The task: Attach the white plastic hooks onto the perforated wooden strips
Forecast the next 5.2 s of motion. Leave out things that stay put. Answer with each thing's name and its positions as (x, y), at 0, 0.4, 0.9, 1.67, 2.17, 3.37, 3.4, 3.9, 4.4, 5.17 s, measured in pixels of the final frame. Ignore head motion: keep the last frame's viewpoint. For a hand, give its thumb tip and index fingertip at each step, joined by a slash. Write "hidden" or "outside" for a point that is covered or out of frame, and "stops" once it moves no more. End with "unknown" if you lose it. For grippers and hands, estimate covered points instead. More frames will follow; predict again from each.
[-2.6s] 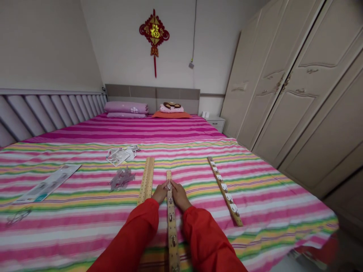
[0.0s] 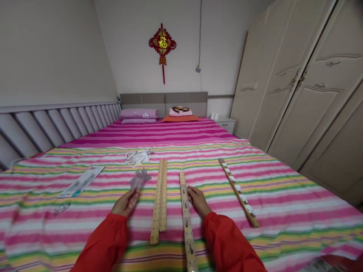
clear adhesive hook: (141, 183) (168, 188) (183, 182) (182, 176) (182, 179) (183, 182) stops
right hand: (187, 187)/(186, 188) (187, 186)/(187, 191) (184, 178)/(183, 179) (184, 177)/(182, 174) (183, 180)/(181, 177) (183, 181)/(181, 174) (183, 181)/(181, 174) (183, 181)/(181, 175) (183, 181)/(180, 176) (182, 181)/(179, 178)

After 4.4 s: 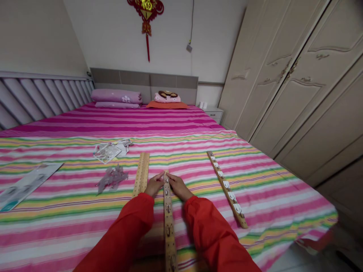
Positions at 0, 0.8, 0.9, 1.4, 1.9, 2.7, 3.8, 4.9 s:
clear adhesive hook: hidden hidden hidden hidden hidden hidden (117, 194) (166, 191)
left hand: (167, 181)/(166, 172) (167, 181)/(167, 173) (168, 181)/(167, 173) (167, 180)/(166, 172) (163, 187)/(162, 178) (121, 193)/(120, 193) (109, 194)/(108, 199) (162, 186)/(160, 187)
right hand: (167, 179)/(164, 173) (166, 179)/(162, 176) (167, 179)/(163, 175) (173, 188)/(172, 182) (172, 193)/(171, 187) (173, 197)/(172, 191) (175, 195)/(174, 191) (168, 194)/(167, 187)

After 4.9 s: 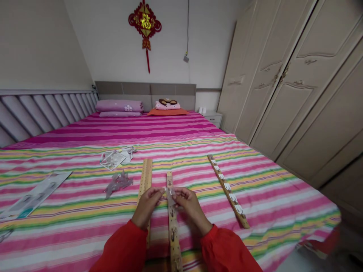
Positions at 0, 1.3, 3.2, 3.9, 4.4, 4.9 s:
clear adhesive hook: (170, 193) (169, 171) (170, 174) stops
left hand: (166, 189)/(165, 191) (168, 173)/(167, 173) unknown
right hand: (172, 196)/(171, 190) (172, 173)/(171, 169) (172, 175)/(171, 173) (174, 176)/(173, 171) (173, 174)/(173, 171) (201, 240)/(200, 249)

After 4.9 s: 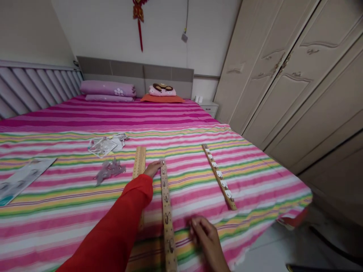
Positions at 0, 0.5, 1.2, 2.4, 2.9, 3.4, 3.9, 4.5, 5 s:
perforated wooden strip with clear hooks: (166, 203) (166, 212) (170, 214) (214, 181) (213, 181) stops
plain perforated wooden strip: (141, 171) (141, 171) (141, 171) (141, 171) (141, 171) (141, 171) (144, 187) (156, 188) (155, 189)
clear adhesive hook: (164, 172) (165, 173) (163, 177) (204, 155) (201, 155) stops
clear adhesive hook: (163, 162) (164, 162) (161, 164) (200, 147) (198, 147) stops
left hand: (165, 163)/(164, 163) (165, 163)/(163, 163) (106, 198)/(108, 194) (109, 201)/(111, 197) (109, 203)/(112, 199) (108, 203)/(112, 200) (108, 204)/(113, 201) (105, 198)/(106, 195) unknown
right hand: (192, 221)/(191, 230) outside outside (225, 218)/(222, 214) (229, 224)/(227, 216) (149, 235)/(147, 241) (141, 222)/(145, 233) (168, 217)/(163, 232) (169, 218)/(163, 231)

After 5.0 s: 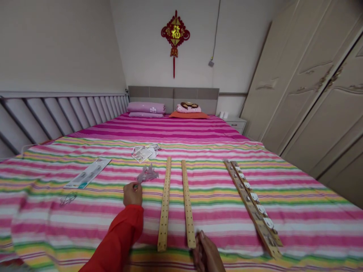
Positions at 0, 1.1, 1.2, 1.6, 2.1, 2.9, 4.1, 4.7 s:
clear adhesive hook: hidden (143, 187) (145, 191) (156, 199) (182, 228) (192, 234) stops
right hand: (201, 230)/(194, 244) (204, 236)/(197, 242) (207, 236)/(200, 240) (199, 226)/(198, 236) (189, 225)/(188, 227) (197, 231)/(198, 231) (195, 231)/(199, 234) (193, 229)/(197, 233)

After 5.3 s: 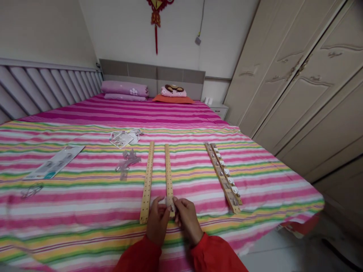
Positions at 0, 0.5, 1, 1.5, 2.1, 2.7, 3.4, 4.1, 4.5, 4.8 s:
clear adhesive hook: (124, 175) (124, 175) (124, 175) (124, 175) (124, 175) (122, 175) (147, 181) (171, 188) stops
left hand: (171, 206)/(165, 198) (172, 206)/(167, 201) (173, 206)/(168, 203) (174, 208)/(169, 205) (170, 213)/(170, 213) (120, 180)/(123, 177) (144, 179)/(141, 178) (171, 181)/(167, 182) stops
right hand: (174, 196)/(176, 209) (176, 203)/(177, 213) (176, 201)/(177, 212) (169, 197)/(175, 206) (177, 194)/(174, 208) (184, 196)/(180, 203) (175, 191)/(174, 198) (174, 187)/(177, 194) stops

